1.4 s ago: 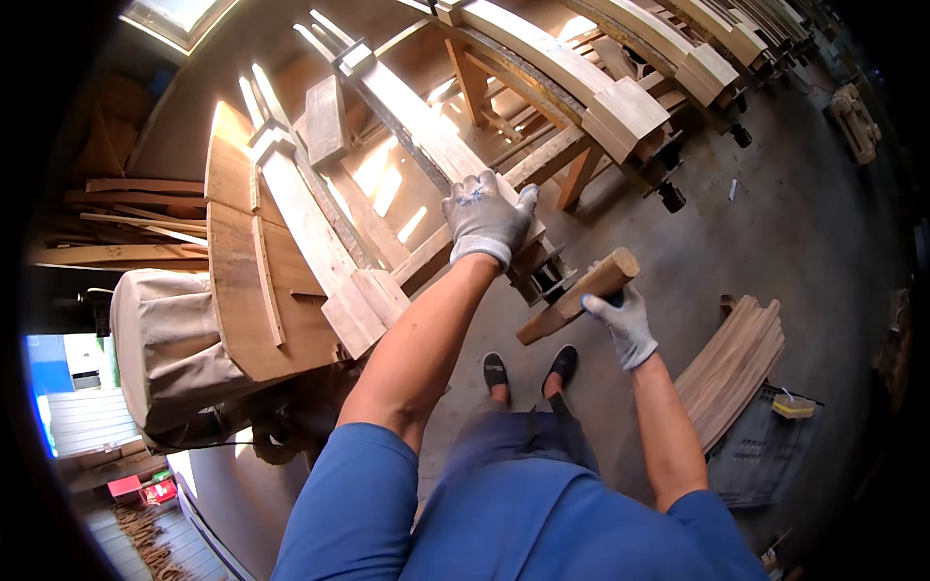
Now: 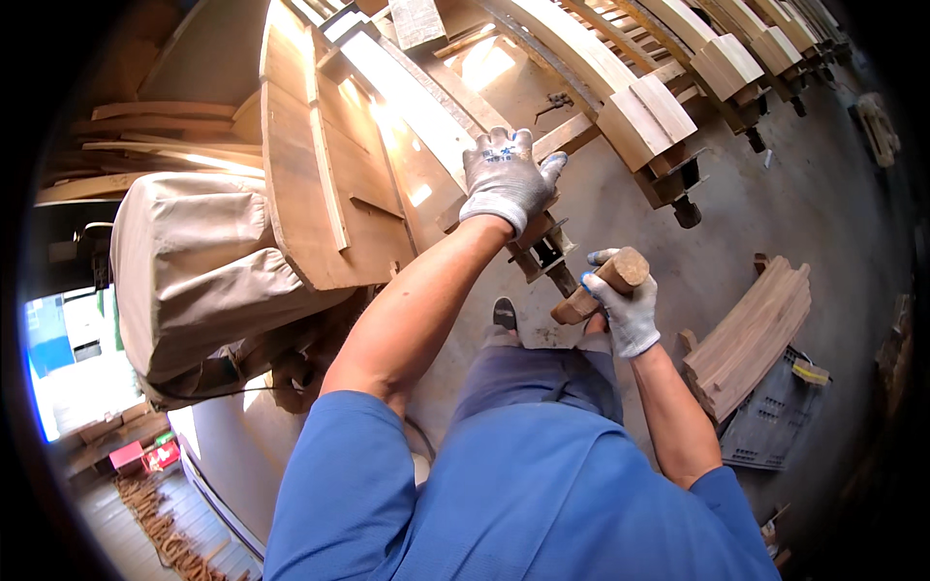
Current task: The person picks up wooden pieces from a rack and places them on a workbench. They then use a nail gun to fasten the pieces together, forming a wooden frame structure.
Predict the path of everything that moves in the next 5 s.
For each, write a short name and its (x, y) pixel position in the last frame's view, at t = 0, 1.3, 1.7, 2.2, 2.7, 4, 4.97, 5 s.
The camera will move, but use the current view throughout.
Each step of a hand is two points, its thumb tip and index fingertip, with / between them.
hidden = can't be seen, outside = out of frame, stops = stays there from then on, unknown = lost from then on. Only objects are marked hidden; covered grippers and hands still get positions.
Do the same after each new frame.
wooden clamp crank handle: (599, 288) (568, 288) (571, 283) (591, 274) (587, 276) (583, 277) (570, 292) (573, 293)
left hand: (559, 160)/(522, 141) (559, 204)/(544, 139) (559, 204)/(544, 157) stops
right hand: (587, 280)/(599, 262) (565, 267)/(561, 272) (560, 258)/(566, 287) (459, 343)/(465, 328) (543, 317)/(536, 320) (671, 242)/(637, 236) (517, 331)/(520, 328) (532, 316)/(534, 312)

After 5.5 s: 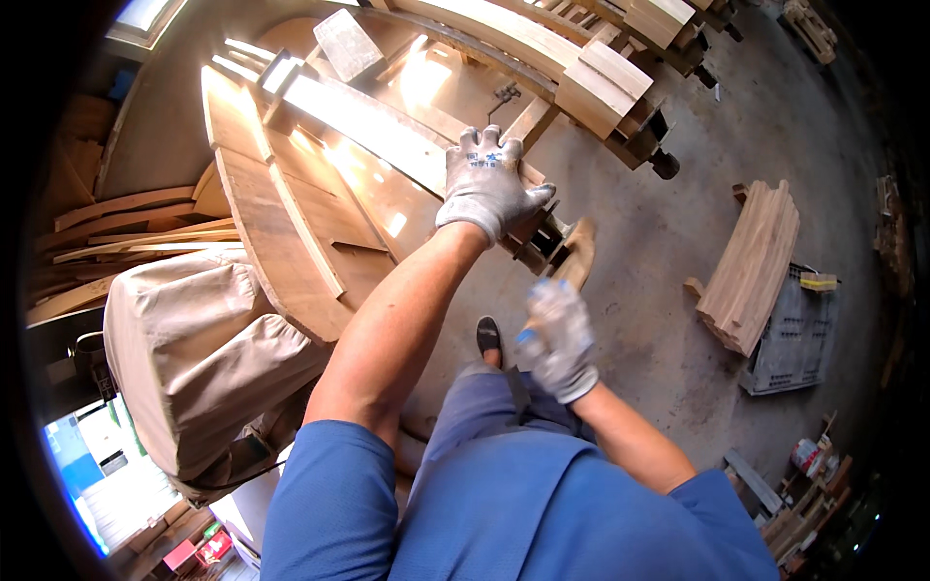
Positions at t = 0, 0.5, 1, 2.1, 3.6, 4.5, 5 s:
wooden clamp crank handle: (575, 259) (561, 273) (583, 253) (581, 263) stops
left hand: (543, 189)/(514, 145) (538, 189)/(507, 143) (548, 192)/(513, 149) (491, 173)/(477, 135) (759, 240)/(759, 225) (808, 267)/(802, 248) (803, 163)/(791, 150)
right hand: (517, 335)/(525, 305) (601, 253)/(585, 263) (581, 250)/(601, 233) (617, 401)/(614, 405) (677, 348)/(670, 350) (713, 350)/(709, 352) (762, 263)/(763, 266)

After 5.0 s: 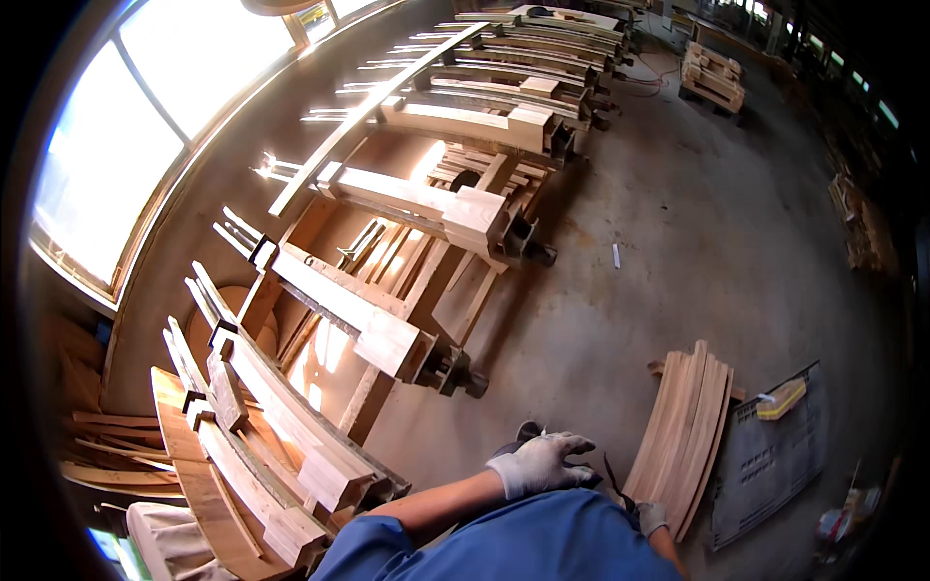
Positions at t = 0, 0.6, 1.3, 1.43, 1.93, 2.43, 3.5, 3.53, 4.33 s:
curved wooden piece with block ends: (468, 125) (468, 125) (468, 125) (468, 125) (468, 125) (475, 110) (489, 125) (489, 126) (491, 118)
left hand: (586, 477)/(589, 446) (607, 359)/(597, 342) (637, 237)/(623, 233) (631, 217)/(618, 212) (599, 194)/(583, 198) (600, 185)/(584, 191) (425, 196)/(381, 216) stops
right hand: (636, 499)/(635, 504) (660, 405)/(659, 413) (610, 192)/(611, 188) (587, 158)/(588, 144) (537, 152)/(536, 116) (542, 117)/(536, 87) (505, 121)/(496, 99) (502, 123)/(494, 100) (495, 118)/(495, 119)

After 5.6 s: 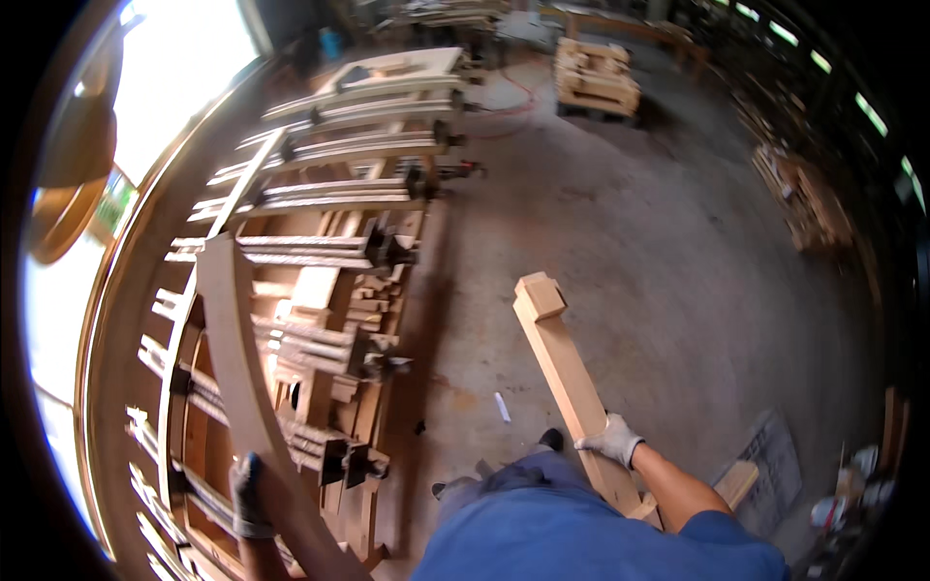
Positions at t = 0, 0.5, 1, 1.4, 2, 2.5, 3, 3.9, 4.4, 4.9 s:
curved wooden piece with block ends: (578, 399) (638, 420) (645, 424) (649, 386) (728, 295) (735, 256) (747, 195) (727, 149) (716, 117) (699, 97)
curved wooden piece with block ends: (254, 428) (515, 330) (555, 265) (611, 219) (632, 204) (654, 174) (661, 171) (658, 106) (658, 100) (650, 71)
left hand: (250, 458)/(259, 469) (498, 355)/(499, 353) (544, 274)/(545, 289) (614, 239)/(612, 253) (629, 212)/(631, 224) (648, 174)/(654, 184) (661, 179)/(659, 173) (656, 106)/(661, 112) (665, 105)/(660, 104) (649, 75)/(653, 74)
right hand: (576, 448)/(588, 428) (625, 455)/(638, 445) (631, 417)/(635, 431) (642, 371)/(636, 390) (720, 286)/(727, 299) (733, 257)/(737, 267) (747, 195)/(749, 203) (727, 148)/(732, 156) (714, 116)/(717, 124) (699, 99)/(701, 102)

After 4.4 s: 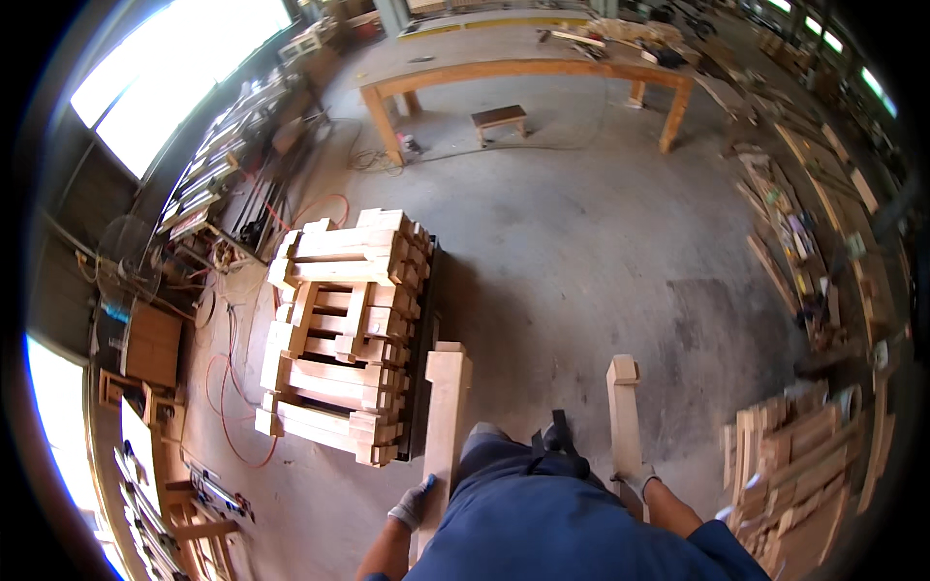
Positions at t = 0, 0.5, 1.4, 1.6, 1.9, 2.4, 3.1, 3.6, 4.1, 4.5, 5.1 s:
curved wooden piece with block ends: (628, 450) (608, 316) (543, 112) (519, 89) (481, 63) (447, 39) (429, 31) (428, 33) (458, 7) stops
curved wooden piece with block ends: (440, 453) (442, 336) (450, 174) (447, 161) (426, 132) (415, 115) (391, 119) (391, 107) (411, 71) (439, 66) (455, 66)
left hand: (438, 497)/(433, 484) (430, 359)/(442, 354) (441, 183)/(448, 193) (437, 174)/(445, 182) (421, 137)/(428, 146) (412, 116)/(416, 124) (390, 118)/(395, 122) (386, 103)/(387, 111) (400, 67)/(401, 77) (427, 65)/(420, 69) (440, 67)/(439, 66)
right hand: (609, 476)/(620, 471) (607, 369)/(620, 358) (559, 167)/(567, 173) (540, 143)/(549, 142) (508, 105)/(521, 104) (478, 78)/(485, 75) (456, 68)/(458, 65) (454, 67)/(455, 64) (443, 69)/(450, 71) (474, 113)/(480, 119) (490, 139)/(489, 149)

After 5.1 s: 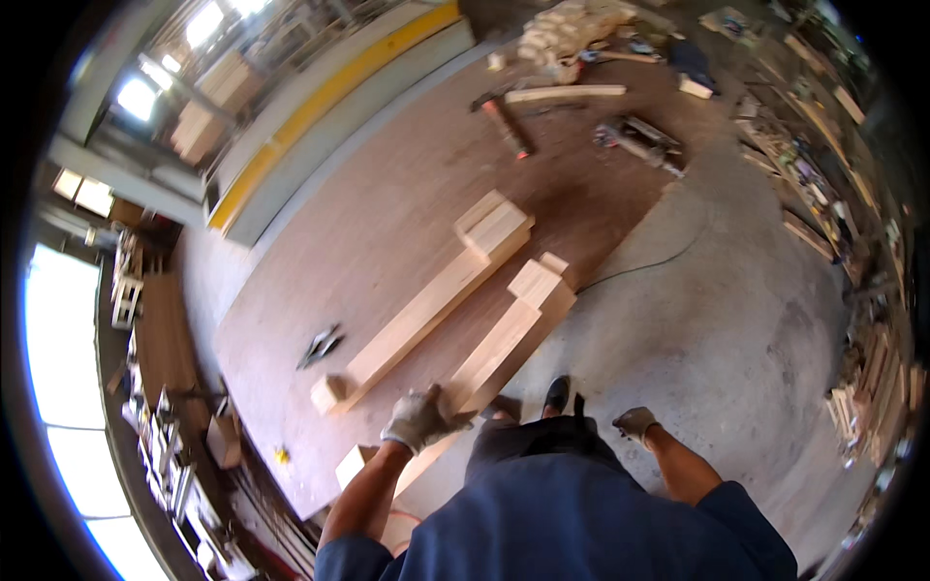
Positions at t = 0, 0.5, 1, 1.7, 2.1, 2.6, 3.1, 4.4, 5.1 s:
curved wooden piece with block ends: (472, 381) (469, 317) (475, 304) (475, 302) (476, 385) stops
left hand: (468, 428)/(435, 397) (454, 358)/(439, 318) (453, 352)/(433, 307) (457, 342)/(443, 295) (462, 264)/(471, 200) unknown
right hand: (607, 421)/(611, 429) (598, 447)/(600, 447) (534, 481)/(535, 488) (550, 460)/(547, 466) (549, 466)/(548, 469) (550, 473)/(545, 480) (550, 470)/(547, 475) stops

